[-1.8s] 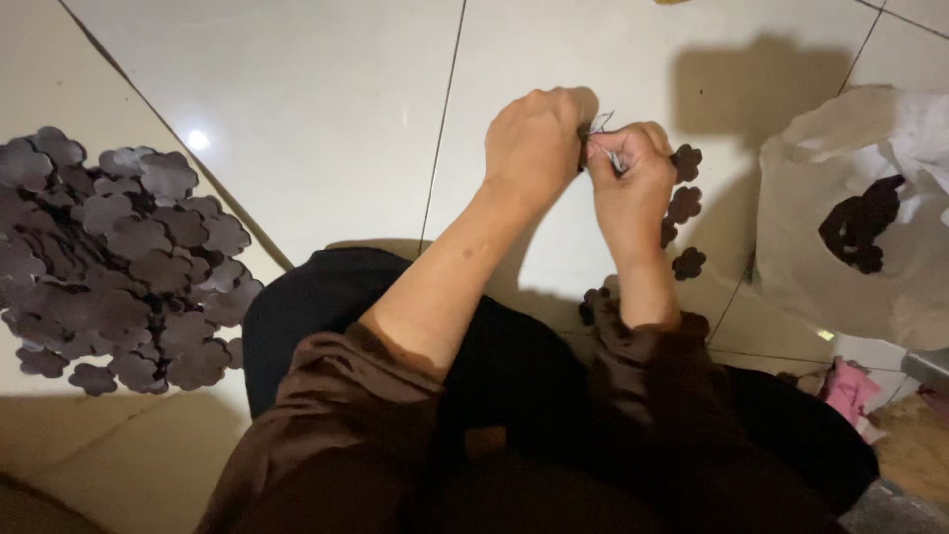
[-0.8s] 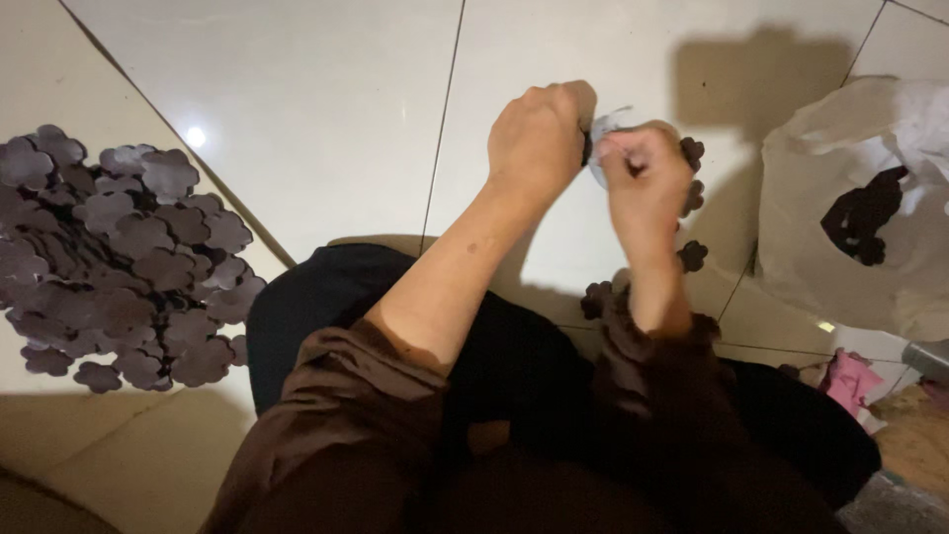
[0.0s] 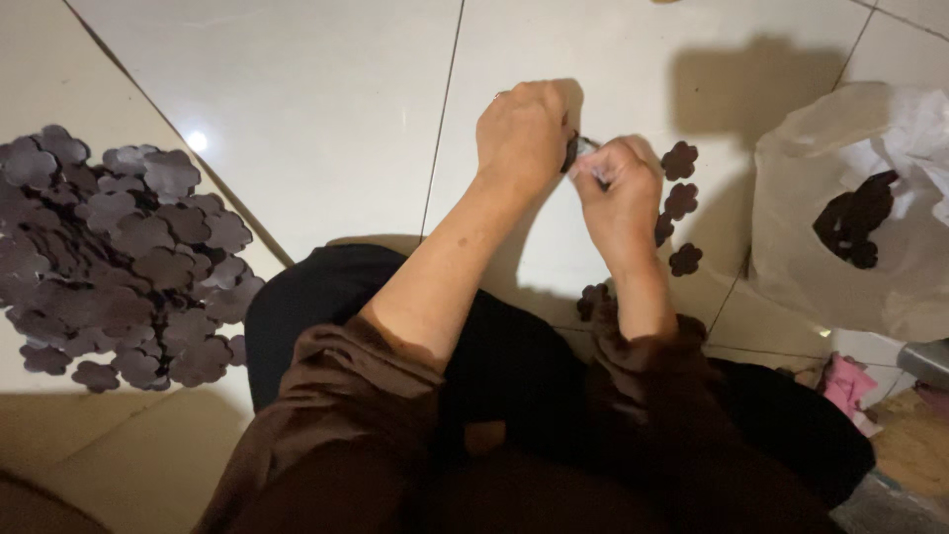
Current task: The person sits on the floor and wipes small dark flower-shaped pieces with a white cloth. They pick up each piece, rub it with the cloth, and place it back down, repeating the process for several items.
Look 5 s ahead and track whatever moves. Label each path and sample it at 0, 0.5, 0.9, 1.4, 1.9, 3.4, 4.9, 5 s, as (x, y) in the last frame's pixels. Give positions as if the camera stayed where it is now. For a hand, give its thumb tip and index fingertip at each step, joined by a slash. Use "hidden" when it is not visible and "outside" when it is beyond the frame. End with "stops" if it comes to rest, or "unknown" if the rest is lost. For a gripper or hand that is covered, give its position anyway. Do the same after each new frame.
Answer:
small white cloth: (590, 157) (632, 188) (745, 326) (699, 444) (656, 459) (763, 305) (677, 158) (660, 152)
dark flower-shaped piece: (572, 150) (573, 155) (640, 284) (673, 401) (664, 397) hidden hidden hidden
left hand: (564, 124)/(557, 120) (569, 148)/(574, 135) (624, 289)/(650, 247) (662, 430)/(699, 369) (637, 419)/(672, 359) (92, 257)/(48, 217) (594, 181)/(604, 171) (597, 167)/(618, 147)
right hand: (578, 169)/(585, 173) (654, 178)/(658, 173) (783, 333)/(783, 317) (702, 449)/(718, 458) (664, 463)/(682, 479) (803, 293)/(810, 282) (712, 135)/(713, 126) (693, 127)/(696, 118)

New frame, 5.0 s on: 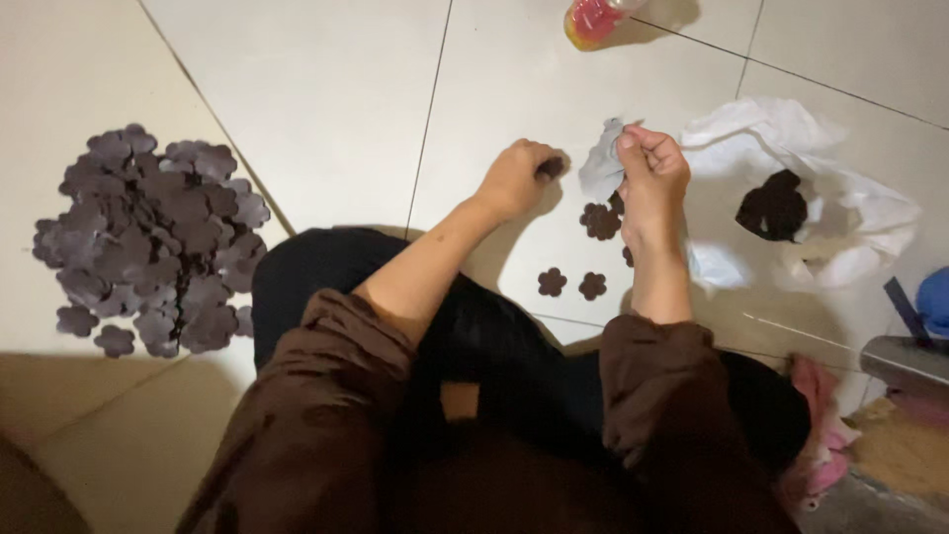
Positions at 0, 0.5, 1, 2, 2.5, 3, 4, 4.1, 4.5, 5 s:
small white cloth: (602, 162) (565, 154) (586, 166) (561, 167) (572, 180) (583, 161) (566, 161) stops
left hand: (553, 173)/(567, 157) (547, 179)/(545, 182) (525, 203)/(544, 186) (528, 226)/(548, 177) (536, 216)/(550, 181) (576, 160)/(575, 157) (540, 168)/(547, 163) stops
right hand: (624, 139)/(626, 134) (575, 162)/(577, 143) (597, 159)/(600, 156) (563, 172)/(566, 171) (572, 186)/(576, 185) (601, 148)/(604, 143) (563, 167)/(566, 153) (558, 171)/(562, 162) stops

